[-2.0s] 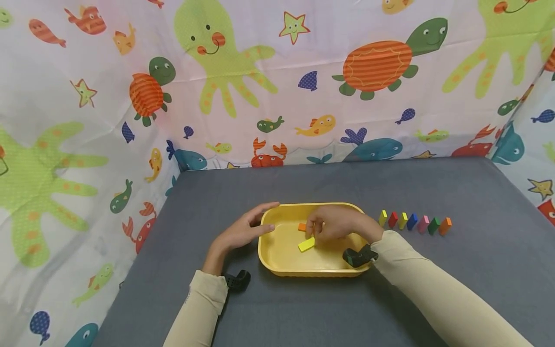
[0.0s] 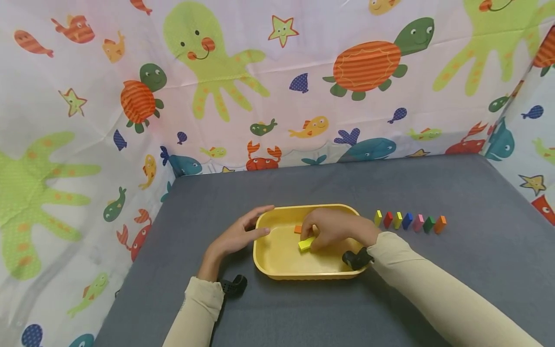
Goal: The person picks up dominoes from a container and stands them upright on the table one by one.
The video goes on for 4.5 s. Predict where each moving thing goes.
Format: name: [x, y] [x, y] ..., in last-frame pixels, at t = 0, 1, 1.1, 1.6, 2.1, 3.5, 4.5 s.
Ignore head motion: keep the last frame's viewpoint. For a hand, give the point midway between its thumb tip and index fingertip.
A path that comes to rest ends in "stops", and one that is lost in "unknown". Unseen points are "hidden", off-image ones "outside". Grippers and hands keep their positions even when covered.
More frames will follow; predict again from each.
yellow domino: [306, 245] [378, 213] [388, 211] [445, 204] [455, 226] hidden [452, 227]
right hand: [309, 244] [378, 217] [387, 215] [442, 209] [453, 228] [403, 194] [311, 212]

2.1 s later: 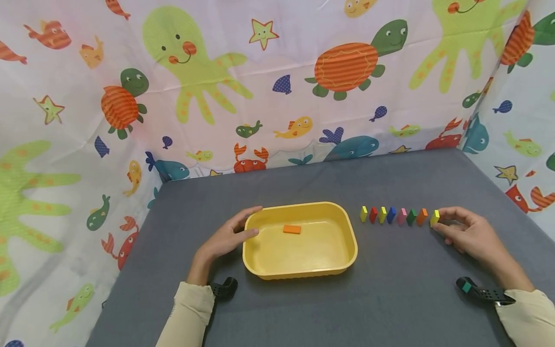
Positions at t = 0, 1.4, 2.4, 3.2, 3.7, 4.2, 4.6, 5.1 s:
orange domino: [292, 229] [292, 229] [292, 229] [290, 229] [289, 233] [288, 235] [293, 236] [337, 206]
right hand: [433, 220] [385, 189] [297, 211] [291, 230] [289, 233] [288, 237] [294, 235] [336, 210]

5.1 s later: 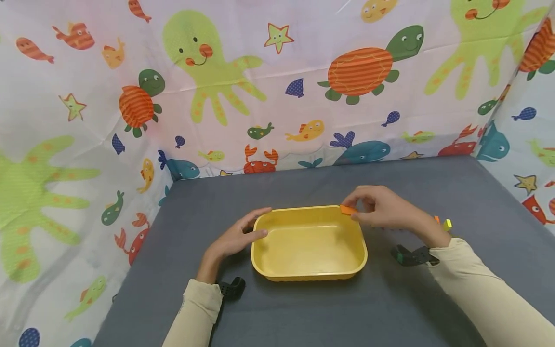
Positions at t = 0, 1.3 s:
orange domino: [348, 210] [462, 227]
right hand: [347, 214] [457, 229]

